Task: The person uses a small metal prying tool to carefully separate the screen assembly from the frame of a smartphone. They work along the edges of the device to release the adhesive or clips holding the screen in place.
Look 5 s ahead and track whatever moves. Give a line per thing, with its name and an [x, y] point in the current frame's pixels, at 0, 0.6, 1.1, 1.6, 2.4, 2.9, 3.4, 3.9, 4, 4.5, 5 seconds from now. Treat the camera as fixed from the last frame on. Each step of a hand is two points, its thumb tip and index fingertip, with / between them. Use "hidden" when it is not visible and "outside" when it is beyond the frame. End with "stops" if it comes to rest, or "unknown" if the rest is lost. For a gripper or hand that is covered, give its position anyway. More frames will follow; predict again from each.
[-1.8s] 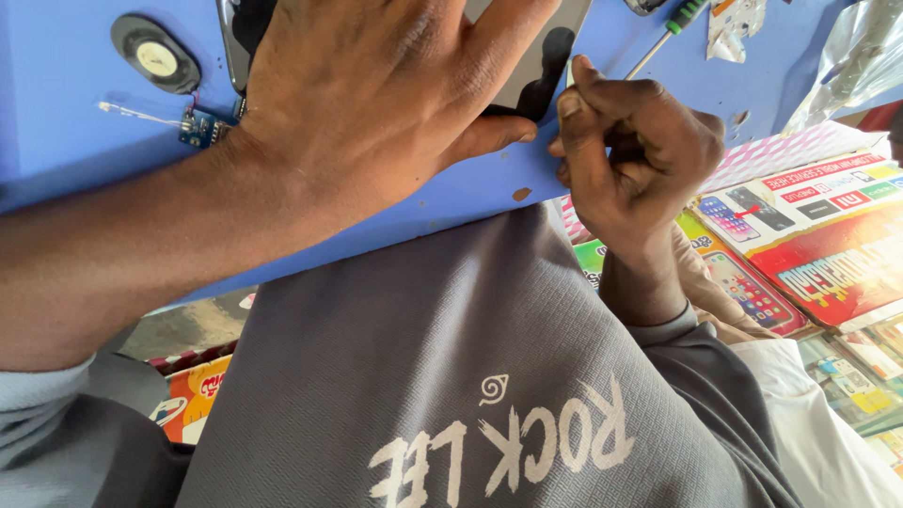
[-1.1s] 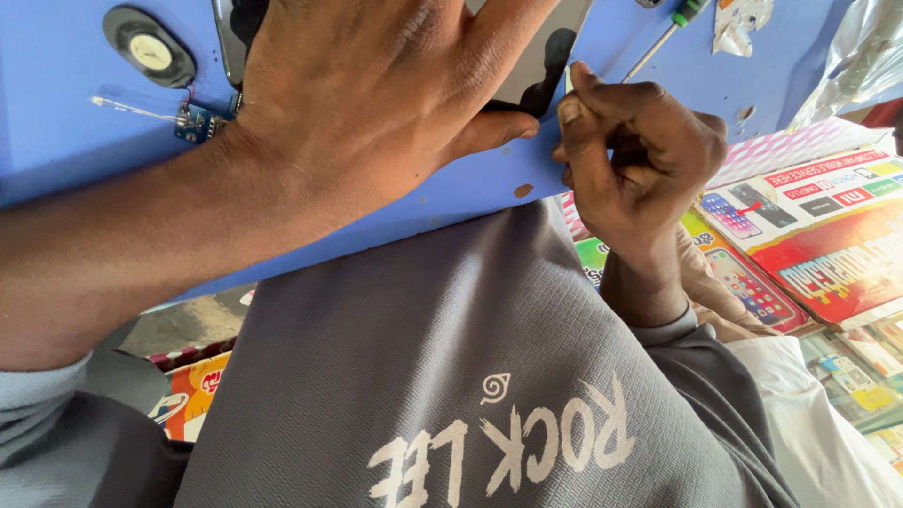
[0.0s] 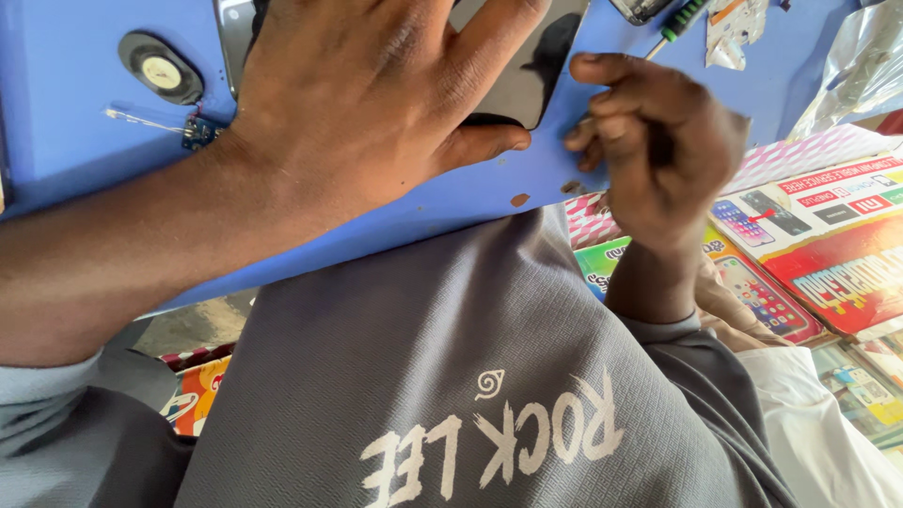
small thin metal prying blade: [568, 106] [573, 127] [579, 86] [573, 85] [572, 91] [571, 89] [564, 94] [557, 94] [559, 91] [560, 94] [563, 85]
left hand: [506, 140]/outside [502, 145]/outside [496, 143]/outside [474, 146]/outside [478, 141]/outside [475, 146]/outside [476, 149]/outside [463, 144]/outside [467, 142]/outside [477, 141]/outside unknown
right hand: [617, 100]/[616, 96] [594, 109]/[597, 112] [597, 78]/[602, 77] [585, 85]/[602, 79] [587, 92]/[596, 84] [579, 88]/[595, 81] [573, 90]/[588, 85] [571, 94]/[582, 91] [569, 93]/[585, 88] [573, 96]/[585, 88] [577, 87]/[588, 80]

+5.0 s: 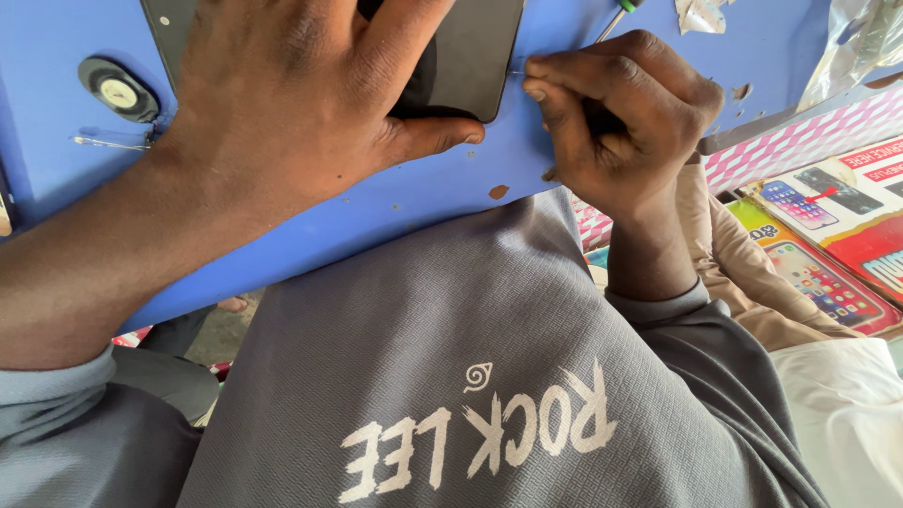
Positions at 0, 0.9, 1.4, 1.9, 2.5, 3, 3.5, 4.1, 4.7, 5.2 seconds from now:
black smartphone screen assembly: [446, 66] [434, 82] [342, 77] [341, 64] [315, 114] [331, 150] [395, 180] [383, 74] [354, 68] [371, 73]
small thin metal prying blade: [519, 72] [573, 30] [495, 21] outside hidden hidden hidden [517, 67] [492, 45] [465, 26]
right hand: [536, 72]/[544, 63] [586, 37]/[593, 17] [519, 24]/outside outside outside [434, 39]/[426, 19] [545, 95]/[534, 83] [548, 49]/[557, 52] [510, 35]/[520, 26] [485, 18]/[490, 8]

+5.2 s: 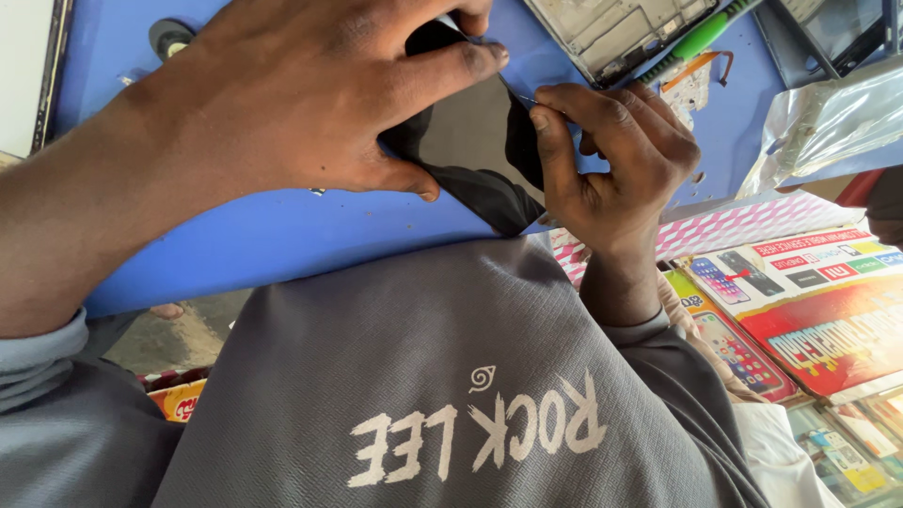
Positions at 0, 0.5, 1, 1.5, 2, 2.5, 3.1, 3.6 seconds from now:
left hand: [421, 198]/[477, 57] [428, 196]/[481, 52] [436, 182]/[488, 50] [431, 184]/[472, 52] [432, 183]/[478, 46] [426, 176]/[469, 46] [424, 169]/[460, 54] [427, 163]/[442, 61]
right hand: [541, 96]/[550, 91] [547, 110]/[542, 93] [554, 117]/[535, 101] [545, 115]/[527, 93] [548, 126]/[526, 92] [547, 111]/[529, 105] [544, 112]/[537, 123] [542, 104]/[546, 111]

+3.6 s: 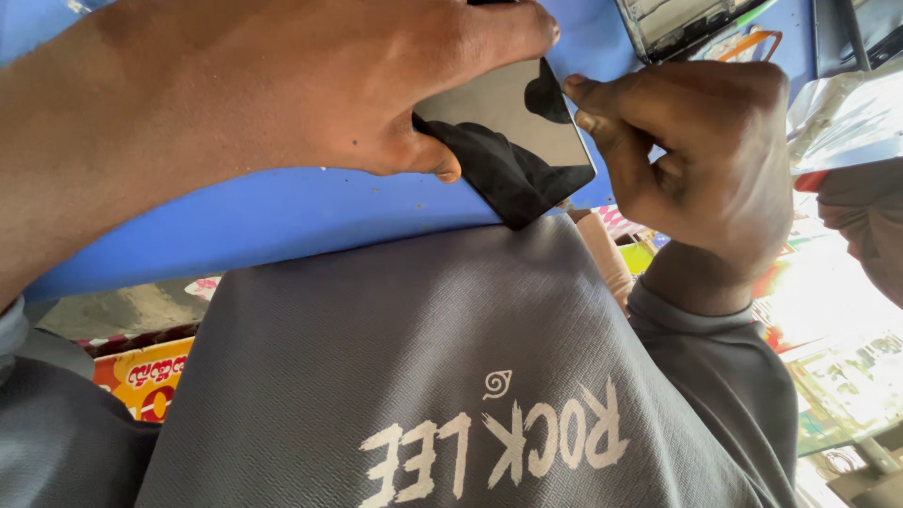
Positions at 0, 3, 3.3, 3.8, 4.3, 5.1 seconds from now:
black smartphone screen assembly: [483, 110] [496, 83] [498, 84] hidden hidden [512, 76]
small thin metal prying blade: [566, 95] [582, 63] hidden hidden hidden hidden
left hand: [446, 154]/[475, 33] [465, 149]/[524, 1] [469, 154]/[518, 11] unknown
right hand: [586, 96]/[590, 105] [610, 67]/[612, 68] [594, 68]/[600, 60] [589, 46]/[600, 40] [590, 39]/[608, 32] [622, 54]/[616, 30]

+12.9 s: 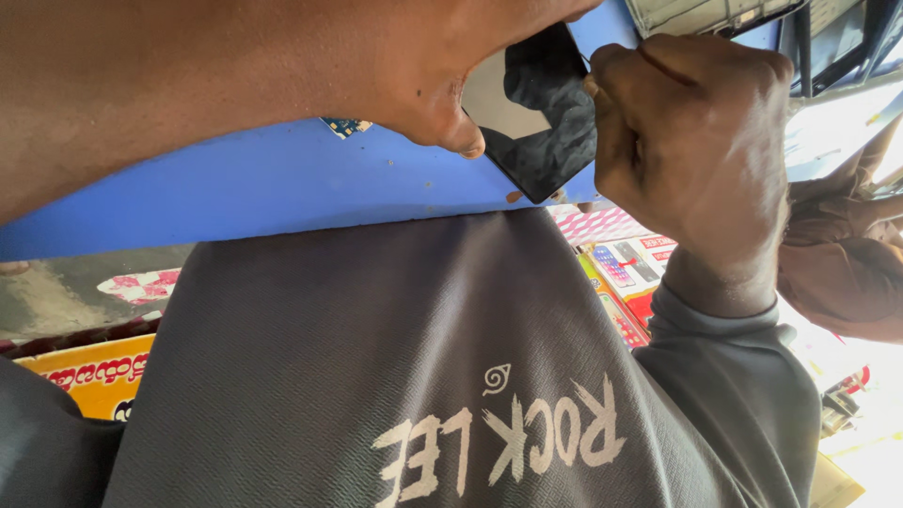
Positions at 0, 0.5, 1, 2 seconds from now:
black smartphone screen assembly: hidden hidden [562, 87] [545, 78]
small thin metal prying blade: [587, 63] [609, 60] [678, 51] [611, 47]
right hand: [614, 88]/[605, 77] [630, 75]/[631, 71] [702, 74]/[716, 45] [629, 72]/[643, 50]

